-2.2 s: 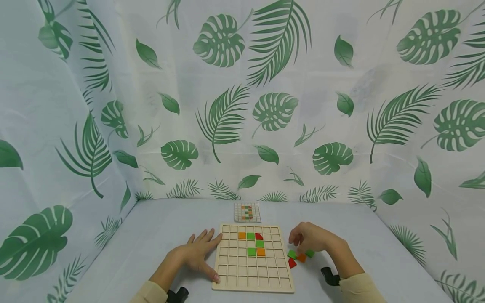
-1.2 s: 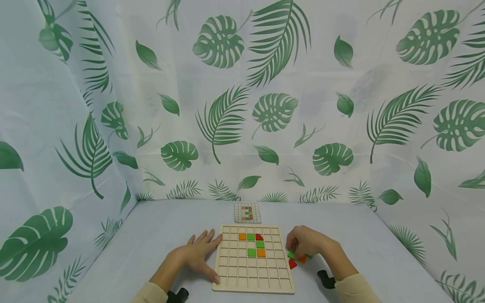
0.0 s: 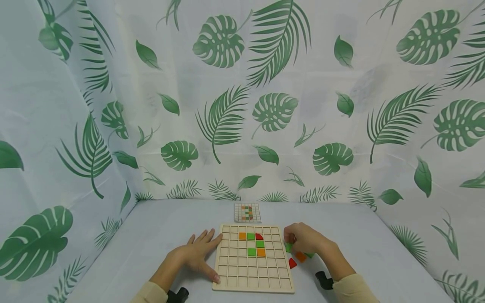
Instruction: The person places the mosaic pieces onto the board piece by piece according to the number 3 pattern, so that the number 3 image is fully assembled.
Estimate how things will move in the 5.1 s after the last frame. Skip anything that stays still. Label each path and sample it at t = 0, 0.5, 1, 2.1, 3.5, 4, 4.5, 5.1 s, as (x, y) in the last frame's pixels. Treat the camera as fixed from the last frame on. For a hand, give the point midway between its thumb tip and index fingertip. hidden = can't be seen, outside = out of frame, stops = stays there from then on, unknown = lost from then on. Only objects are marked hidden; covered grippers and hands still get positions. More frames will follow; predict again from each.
green square tile: (288, 247) (285, 241) (278, 239) (265, 247) (261, 259) stops
right hand: (297, 247) (292, 239) (284, 237) (273, 246) (269, 257) stops

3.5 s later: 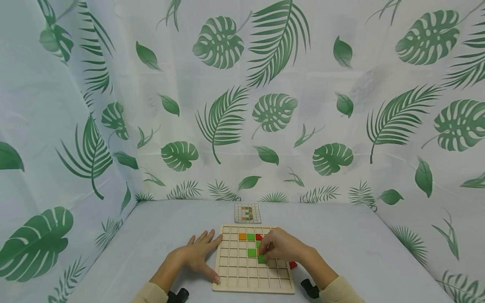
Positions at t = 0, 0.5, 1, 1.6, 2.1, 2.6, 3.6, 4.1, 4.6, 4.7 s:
right hand: (269, 257) (269, 259) (269, 260) (270, 261) (270, 262) (270, 262) (284, 254) (291, 256) (298, 260) (299, 261)

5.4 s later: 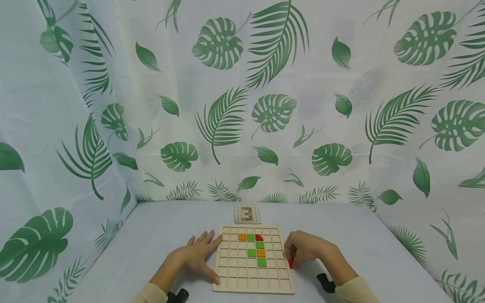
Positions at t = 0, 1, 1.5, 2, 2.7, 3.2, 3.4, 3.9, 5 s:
red quarter-circle tile: (291, 263) (282, 247) (275, 247) (269, 248) (264, 255) (263, 262) (262, 266) (263, 272) (261, 272)
right hand: (300, 263) (286, 244) (280, 246) (273, 245) (271, 253) (270, 260) (270, 263) (271, 269) (270, 271)

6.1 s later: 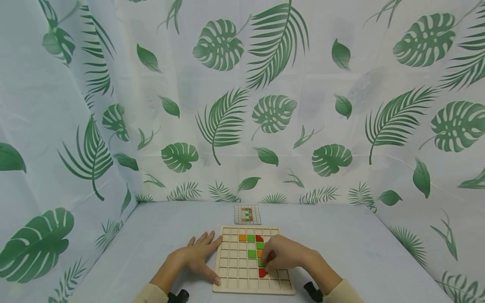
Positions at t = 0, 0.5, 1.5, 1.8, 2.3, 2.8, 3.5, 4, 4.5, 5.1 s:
green square tile: (310, 254) (310, 254) (310, 254) (310, 254) (310, 254) (309, 255) (308, 253) (305, 250) (299, 243) (289, 240)
right hand: (271, 267) (281, 246) (299, 240) (302, 241) (311, 248) (316, 253) (316, 254) (314, 250) (307, 243) (294, 237)

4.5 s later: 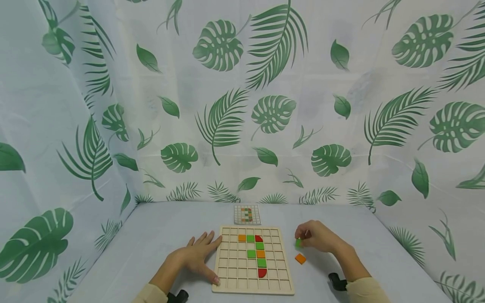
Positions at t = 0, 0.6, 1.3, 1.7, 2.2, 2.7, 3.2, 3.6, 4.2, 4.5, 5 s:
green square tile: (299, 243) (288, 240) (263, 242) (254, 251) (252, 256) (252, 264) (252, 269) (253, 271) stops
right hand: (306, 243) (294, 237) (270, 241) (262, 248) (260, 254) (258, 262) (259, 266) (259, 268) (259, 270) stops

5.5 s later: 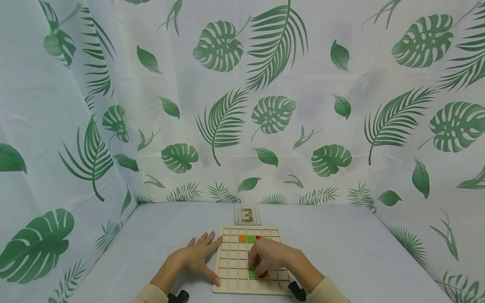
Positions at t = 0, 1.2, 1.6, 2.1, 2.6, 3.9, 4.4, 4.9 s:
right hand: (260, 273) (273, 246) (280, 244) (288, 243) (294, 245) (308, 258) stops

